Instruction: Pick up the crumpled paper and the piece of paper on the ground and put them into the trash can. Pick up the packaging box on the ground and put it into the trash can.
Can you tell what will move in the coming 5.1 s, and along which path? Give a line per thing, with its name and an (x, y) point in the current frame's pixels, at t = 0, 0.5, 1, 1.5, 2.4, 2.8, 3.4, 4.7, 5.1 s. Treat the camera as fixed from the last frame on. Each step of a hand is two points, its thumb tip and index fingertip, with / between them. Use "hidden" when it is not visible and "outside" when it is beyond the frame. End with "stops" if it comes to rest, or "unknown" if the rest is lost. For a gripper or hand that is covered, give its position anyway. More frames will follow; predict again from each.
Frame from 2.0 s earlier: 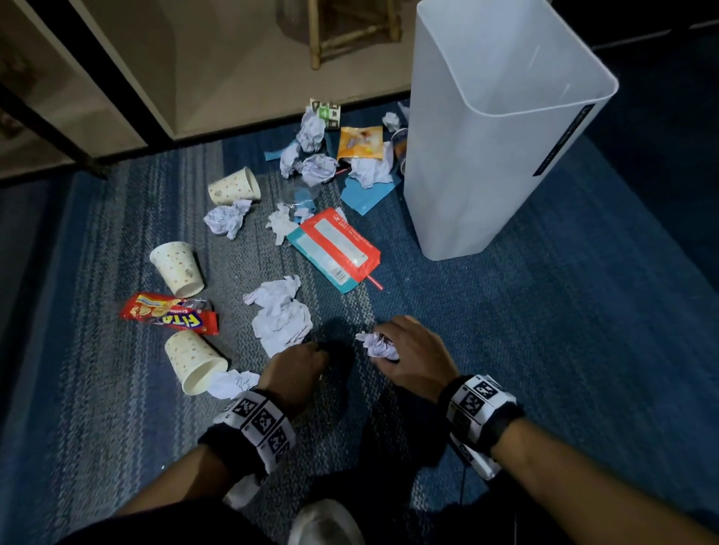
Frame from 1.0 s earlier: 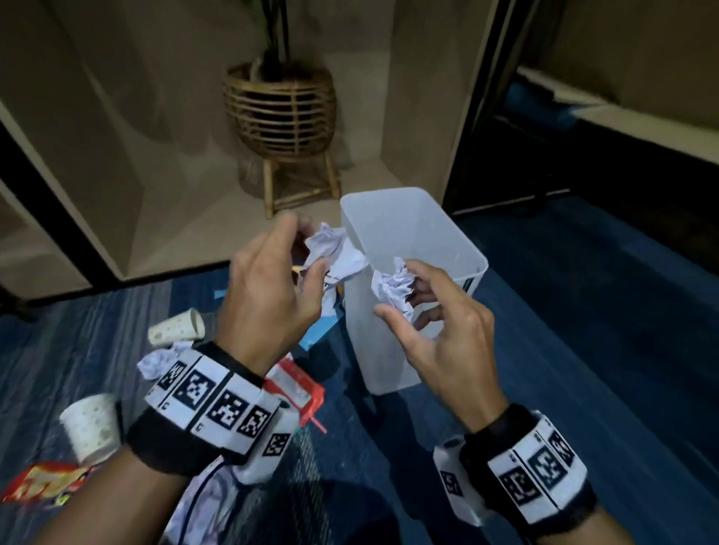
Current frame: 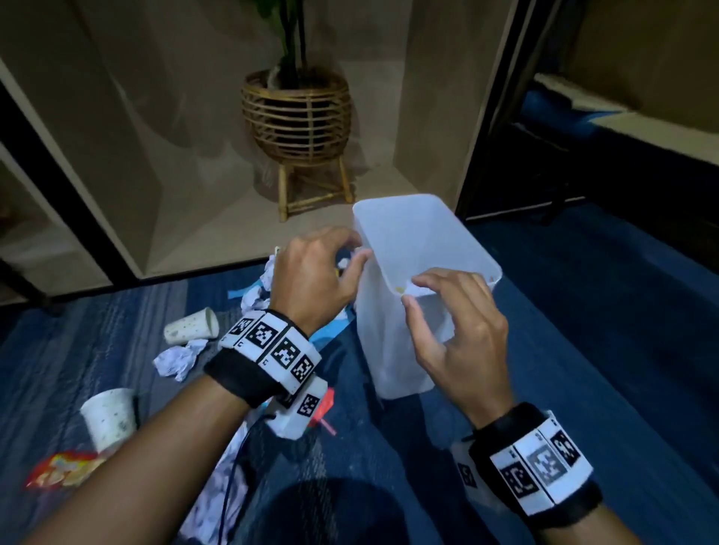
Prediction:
crumpled white paper: (405, 251) (408, 289) (408, 289) (408, 289) (408, 289) (408, 289) (408, 289) (408, 289) hidden
red and teal wipes packet: (324, 405) (324, 405) (285, 391) (287, 398) (261, 242) (330, 167) (397, 207) (394, 276) (394, 276)
thin red straw: (328, 427) (328, 427) (328, 427) (327, 428) (344, 316) (400, 225) (434, 278) hidden hidden
left hand: (369, 250)/(362, 246) (274, 389)/(272, 379) (278, 379)/(262, 362) (267, 384)/(265, 379) (219, 225)/(215, 226) (291, 165)/(284, 166) (367, 196)/(363, 196) (289, 355)/(289, 340) (200, 475)/(202, 466)
right hand: (414, 300)/(419, 284) (305, 406)/(309, 392) (325, 421)/(335, 420) (326, 428)/(331, 431) (356, 358)/(358, 363) (412, 274)/(414, 277) (452, 270)/(460, 274) (307, 358)/(309, 352) (235, 488)/(242, 477)

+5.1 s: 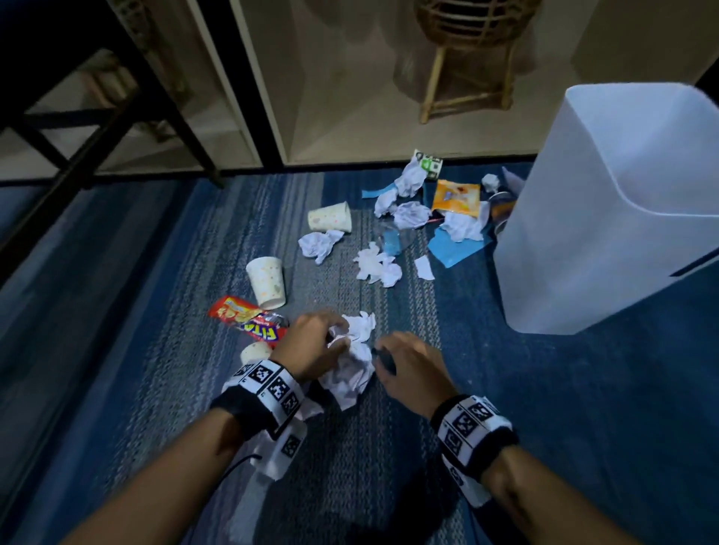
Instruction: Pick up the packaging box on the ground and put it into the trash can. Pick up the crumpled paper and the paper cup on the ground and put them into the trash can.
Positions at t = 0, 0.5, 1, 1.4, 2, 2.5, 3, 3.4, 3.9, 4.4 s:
crumpled white paper: (357, 327) (349, 326) (368, 320) (429, 208) (677, 62) hidden hidden hidden hidden hidden
large crumpled white paper: (348, 376) (338, 374) (396, 356) (451, 282) outside (622, 199) stops
dotted paper cup: (256, 354) (256, 354) (256, 354) (256, 354) (256, 354) (256, 354) (256, 354) (256, 354) (275, 372) (275, 364)
crumpled white paper: (308, 409) (308, 409) (308, 409) (308, 409) (308, 409) (308, 409) (308, 409) (308, 409) (308, 409) (317, 395)
left hand: (347, 340)/(347, 334) (340, 327)/(341, 308) (362, 328)/(355, 314) (411, 221)/(405, 207) (636, 88)/(648, 81) (624, 119)/(630, 107) (503, 221)/(505, 204) (397, 298)/(403, 291) (283, 373)/(271, 351) (291, 374)/(264, 335)
right hand: (375, 360)/(380, 354) (339, 365)/(359, 372) (405, 356)/(414, 353) (461, 289)/(475, 277) outside (704, 145)/outside (658, 183)/(671, 163) (428, 289)/(431, 276) (311, 418)/(315, 376) (317, 407)/(317, 382)

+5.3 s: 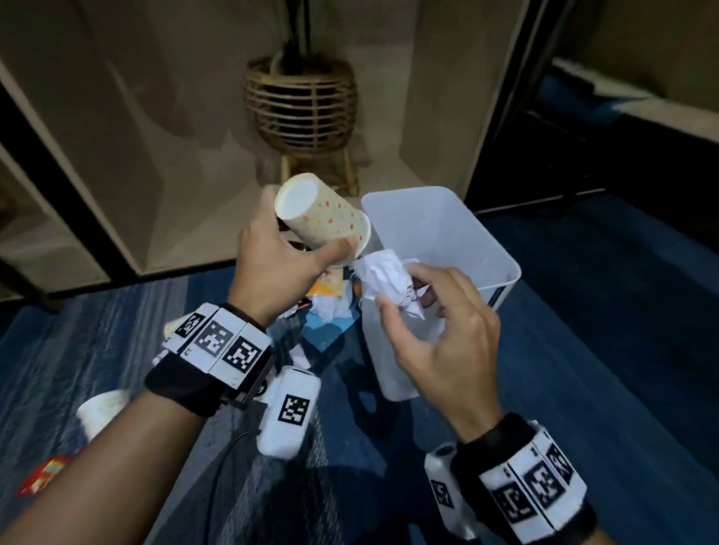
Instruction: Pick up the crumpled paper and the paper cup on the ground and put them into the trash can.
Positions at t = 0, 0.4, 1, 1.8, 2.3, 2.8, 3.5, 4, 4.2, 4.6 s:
dotted paper cup: (322, 216) (407, 194) (428, 248) stops
crumpled white paper: (388, 280) (455, 258) (417, 283) (417, 283) (417, 283) (417, 283) (417, 283) (417, 283) (417, 283) hidden
crumpled white paper scrap: (245, 365) (245, 365) (245, 365) (245, 365) (245, 365) (257, 375) (285, 305) (420, 220) (430, 253) hidden
small flat white paper piece: (299, 356) (299, 356) (299, 356) (299, 356) (299, 356) (294, 359) (336, 320) (461, 243) hidden hidden
left hand: (350, 243)/(306, 204) (411, 216)/(392, 175) (427, 227)/(421, 179) (289, 311)/(284, 303) (253, 380)/(249, 353) (264, 388)/(259, 369) (291, 316)/(281, 301) (424, 225)/(415, 210) (431, 243)/(425, 214) (365, 254)/(367, 252)
right hand: (385, 300)/(403, 273) (456, 264)/(479, 240) (491, 275)/(507, 262) (306, 346)/(310, 334) (296, 370)/(302, 367) (297, 360)/(301, 358) (337, 323)/(337, 324) (477, 256)/(469, 242) (487, 268)/(477, 249) (417, 281)/(412, 268)

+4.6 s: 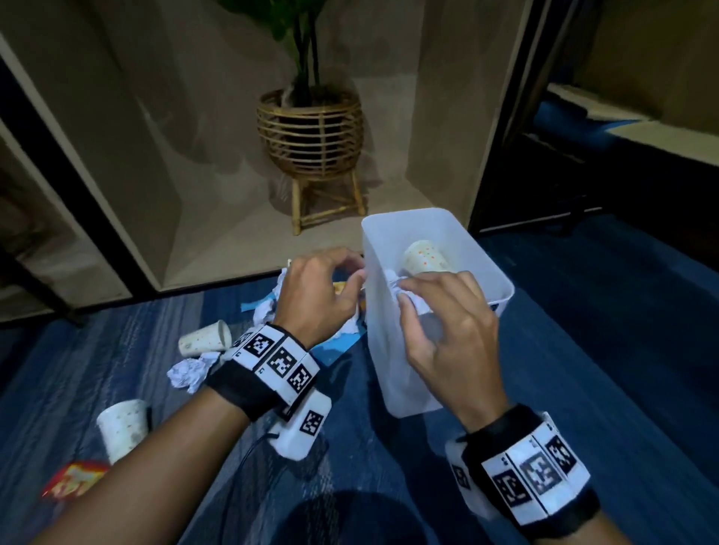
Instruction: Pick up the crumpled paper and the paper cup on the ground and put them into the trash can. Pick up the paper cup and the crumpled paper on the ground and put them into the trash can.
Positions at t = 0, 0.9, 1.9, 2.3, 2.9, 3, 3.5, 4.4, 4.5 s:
small white paper scrap: hidden (272, 393) (274, 277) (370, 220) hidden hidden hidden hidden hidden
clear plastic wrapper: (261, 348) (261, 348) (302, 302) (398, 249) (421, 273) (424, 276) (439, 292) stops
left hand: (364, 271)/(367, 269) (271, 402)/(269, 382) (269, 289)/(276, 278) (356, 229)/(361, 213) (415, 249)/(418, 229) (405, 249)/(408, 232) (333, 212)/(338, 204) (234, 333)/(238, 333) (234, 341)/(239, 338)
right hand: (411, 297)/(405, 284) (298, 371)/(280, 336) (304, 325)/(310, 308) (398, 269)/(409, 251) (456, 264)/(479, 239) (454, 255)/(474, 231) (447, 230)/(460, 221) (278, 356)/(285, 357) (275, 356)/(284, 356)

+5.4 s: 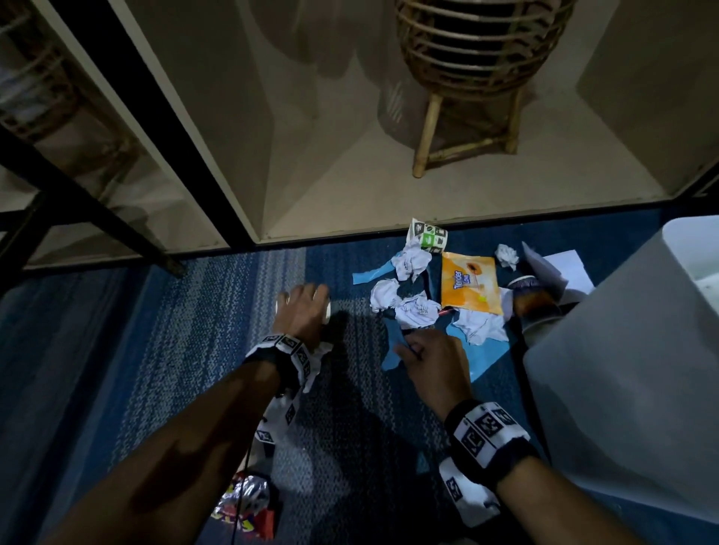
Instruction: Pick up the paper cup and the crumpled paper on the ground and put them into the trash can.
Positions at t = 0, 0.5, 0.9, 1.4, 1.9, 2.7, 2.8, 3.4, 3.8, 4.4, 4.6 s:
torn blue paper scrap: (393, 344) (496, 323) outside outside stops
dotted paper cup: (303, 308) (413, 268) (717, 197) (707, 301) stops
dotted paper cup: hidden hidden hidden hidden hidden (237, 435) (238, 434) (273, 381) (429, 269) outside outside
crumpled lined paper: (319, 357) (319, 357) (319, 357) (319, 357) (319, 357) (319, 357) (291, 369) (330, 352) (518, 334) outside outside
left hand: (332, 338)/(324, 299) (437, 299)/(416, 229) outside outside (522, 281)/(518, 286) (251, 408)/(232, 402) (250, 411)/(230, 409) (284, 380)/(273, 353) (432, 300)/(410, 221) outside outside
right hand: (397, 346)/(414, 363) (526, 335)/(527, 342) outside outside (579, 385)/(572, 373) (305, 389)/(282, 352) (309, 387)/(283, 357) (326, 371)/(329, 330) (493, 345)/(514, 301) outside outside

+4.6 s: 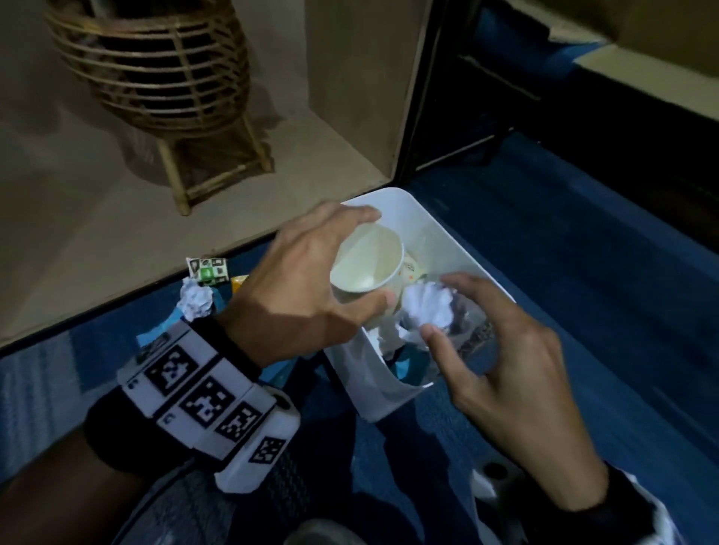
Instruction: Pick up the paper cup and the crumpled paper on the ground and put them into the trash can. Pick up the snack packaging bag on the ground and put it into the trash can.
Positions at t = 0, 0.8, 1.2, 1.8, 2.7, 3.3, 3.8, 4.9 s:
dotted paper cup: (368, 265) (375, 310) stops
crumpled lined paper: (428, 307) (386, 376) hidden hidden hidden hidden hidden hidden
red Fita cracker wrapper: outside outside outside outside (218, 319) (388, 244) (403, 277) (403, 277)
left hand: (397, 295)/(381, 216) (234, 343)/(230, 314) outside outside (147, 319)/(160, 307) (357, 248)/(351, 196) (402, 277)/(359, 281) (231, 333)/(233, 328)
right hand: (428, 330)/(443, 280) (226, 388)/(222, 348) outside/(97, 519) outside (262, 345)/(264, 323) (424, 320)/(438, 313) (431, 336)/(423, 367) (224, 398)/(234, 394)

